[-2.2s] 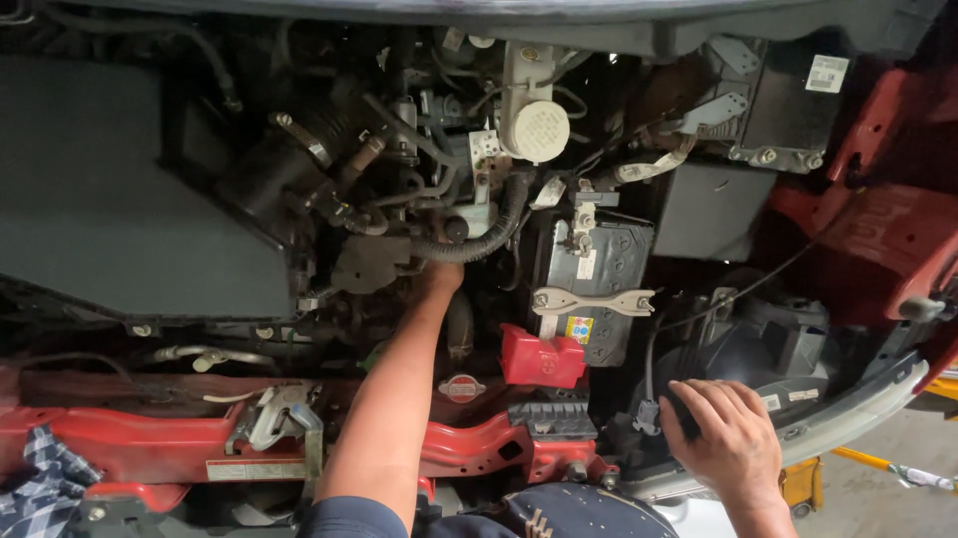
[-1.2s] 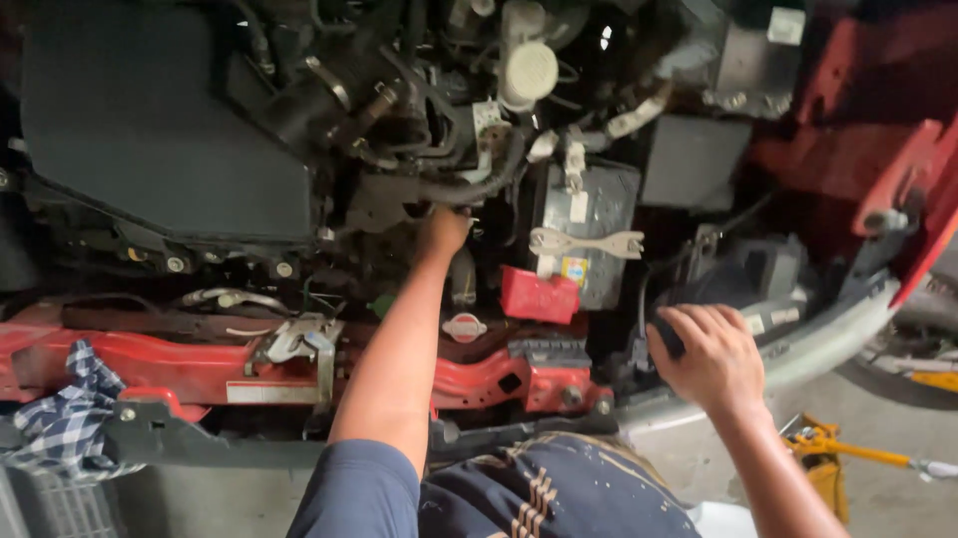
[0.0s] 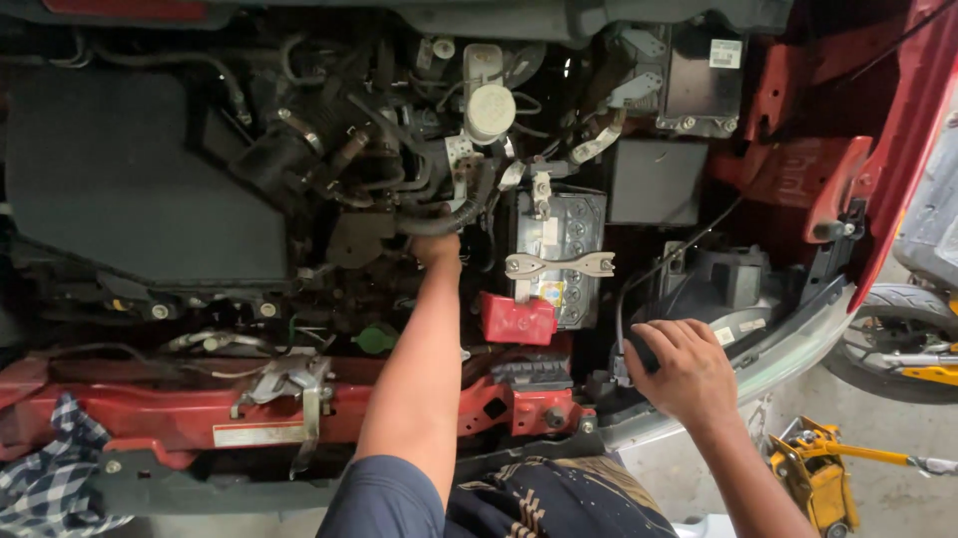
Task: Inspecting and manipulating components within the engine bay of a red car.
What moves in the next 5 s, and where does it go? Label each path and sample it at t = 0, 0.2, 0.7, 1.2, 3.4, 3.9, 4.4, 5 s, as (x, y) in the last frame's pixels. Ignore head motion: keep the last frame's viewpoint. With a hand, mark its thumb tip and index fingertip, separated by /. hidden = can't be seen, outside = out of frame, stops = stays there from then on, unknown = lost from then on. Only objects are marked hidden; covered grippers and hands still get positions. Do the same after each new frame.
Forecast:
small black flashlight: (644, 351) (650, 354) (647, 351) (662, 359) (434, 389) (450, 399) stops
left hand: (451, 212)/(435, 214) (447, 220)/(440, 217) (448, 219)/(443, 218) (461, 348)/(426, 311) (288, 361)/(270, 344) (301, 436)/(274, 420) (302, 433)/(267, 433) (300, 433)/(268, 431)
right hand: (627, 345)/(638, 328) (632, 345)/(642, 328) (629, 343)/(640, 327) (642, 355)/(654, 339) (413, 398)/(427, 377) (420, 407)/(448, 381) (423, 400)/(451, 376) (422, 399)/(448, 384)

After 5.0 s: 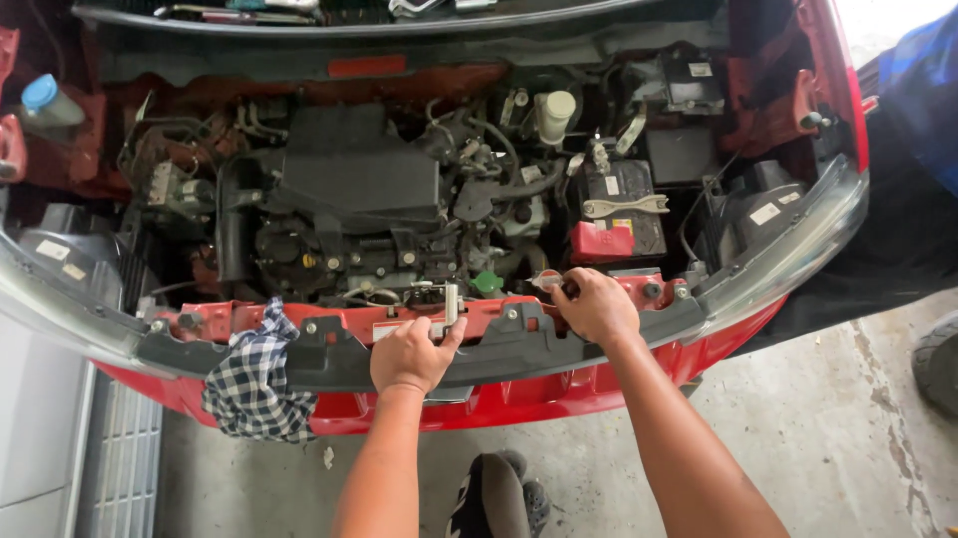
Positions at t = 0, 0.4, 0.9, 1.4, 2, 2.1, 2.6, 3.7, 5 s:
left hand: (463, 324)/(430, 342) (462, 321)/(435, 339) (458, 323)/(433, 340) (456, 322)/(434, 338) (457, 325)/(413, 299) (446, 321)/(415, 295) (463, 323)/(416, 298) (433, 317)/(421, 298) (458, 321)/(424, 303)

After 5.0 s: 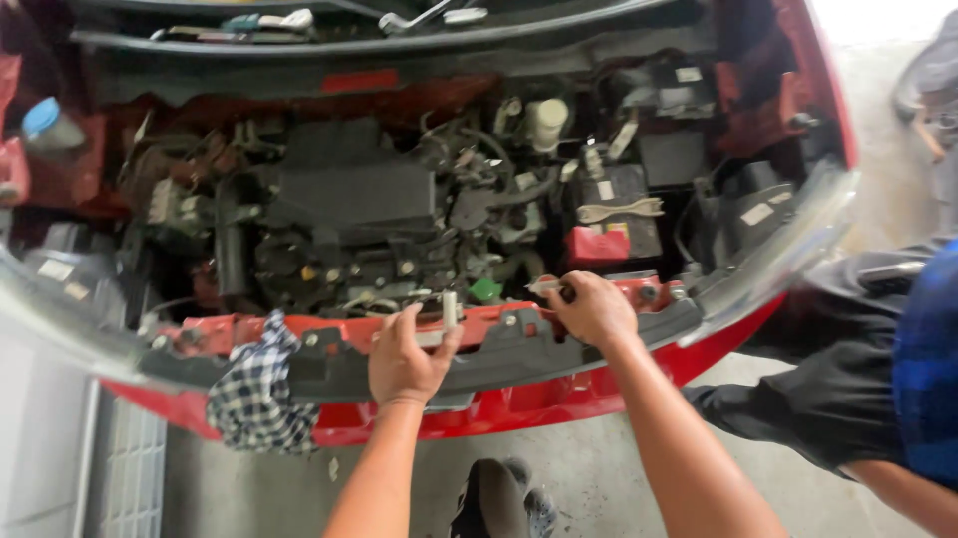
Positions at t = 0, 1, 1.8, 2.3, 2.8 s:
left hand: (449, 322)/(414, 305) (461, 330)/(413, 300) (458, 328)/(426, 330) stops

